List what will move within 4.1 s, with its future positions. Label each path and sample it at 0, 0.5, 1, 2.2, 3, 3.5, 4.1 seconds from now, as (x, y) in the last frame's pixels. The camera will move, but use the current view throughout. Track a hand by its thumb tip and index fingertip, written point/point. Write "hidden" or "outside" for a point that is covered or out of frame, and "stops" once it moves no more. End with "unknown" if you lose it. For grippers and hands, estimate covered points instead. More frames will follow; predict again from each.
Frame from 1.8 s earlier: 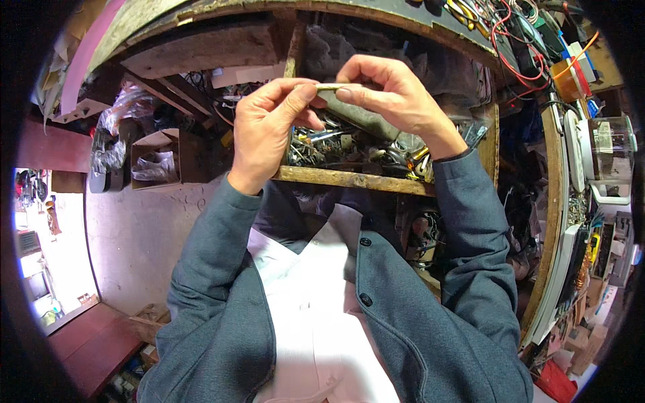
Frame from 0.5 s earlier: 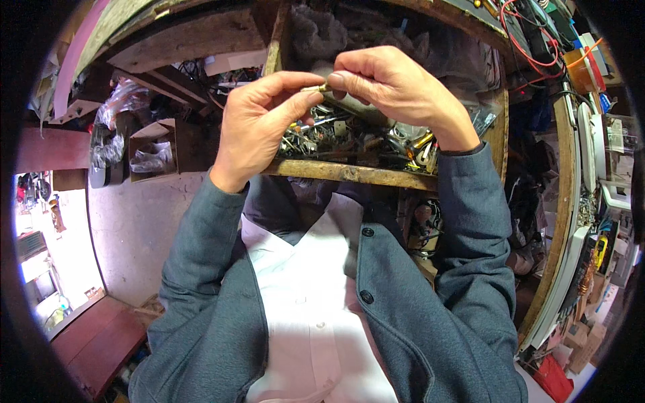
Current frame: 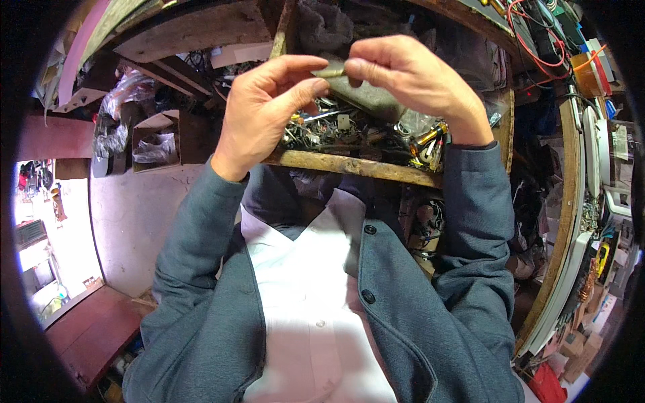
small brass cylindrical rod: (331, 73) (385, 12) (379, 17) (370, 39) (367, 41) stops
left hand: (318, 83)/(325, 69) (351, 123)/(359, 116) (330, 107)/(327, 101) (322, 106)/(322, 101) (299, 118)/(306, 112) (282, 110)/(288, 104) (280, 127)/(281, 123)
right hand: (345, 67)/(356, 75) (399, 14)/(398, 30) (393, 21)/(393, 36) (381, 42)/(387, 52) (380, 44)/(388, 52) stops

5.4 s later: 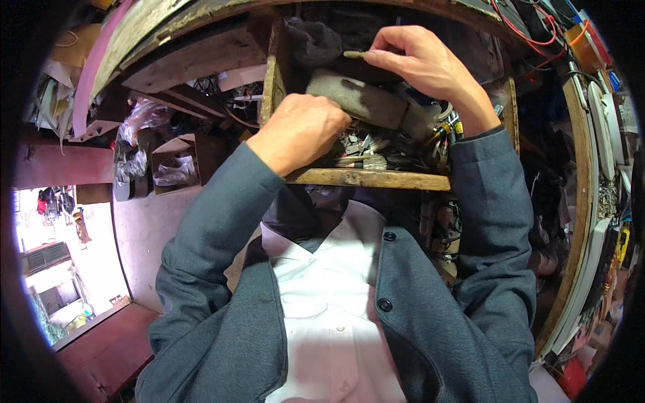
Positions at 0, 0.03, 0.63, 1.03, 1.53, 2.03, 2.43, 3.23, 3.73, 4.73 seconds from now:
small brass cylindrical rod: (355, 54) (355, 54) (350, 55) (364, 74) (365, 79) (368, 86) (369, 93) (357, 89) (344, 89) (343, 100)
tiny metal ring fitting: hidden hidden (338, 109) (325, 89) (329, 90) (338, 92) (340, 94) (331, 84) (334, 86) (337, 98)
left hand: (336, 132)/(334, 129) (333, 133)/(331, 129) (336, 109)/(331, 112) (327, 96)/(328, 87) (324, 96)/(329, 86) (327, 100)/(334, 91) (333, 104)/(337, 97) (326, 92)/(328, 95) (330, 94)/(338, 85) (337, 110)/(338, 97)
right hand: (366, 56)/(379, 56) (366, 56)/(380, 56) (366, 61)/(364, 69) (373, 75)/(362, 78) (372, 80)/(364, 82) (371, 90)/(366, 86) (371, 102)/(362, 93) (363, 97)/(359, 91) (349, 98)/(342, 87) (342, 114)/(337, 110)

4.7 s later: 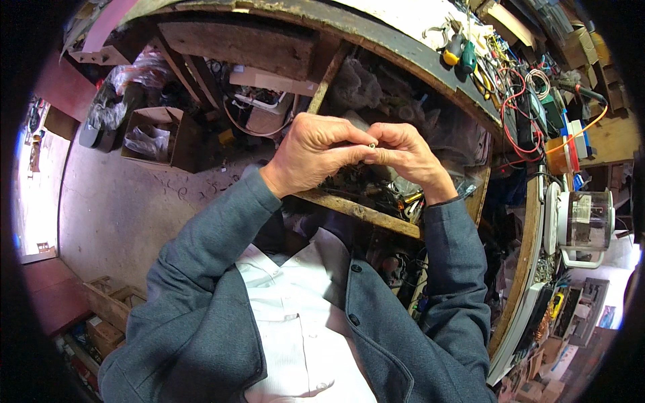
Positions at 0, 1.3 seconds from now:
small brass cylindrical rod: (372, 147) (370, 134)
left hand: (368, 154)/(372, 144) (366, 129)/(376, 132)
right hand: (365, 157)/(360, 152) (364, 141)/(359, 136)

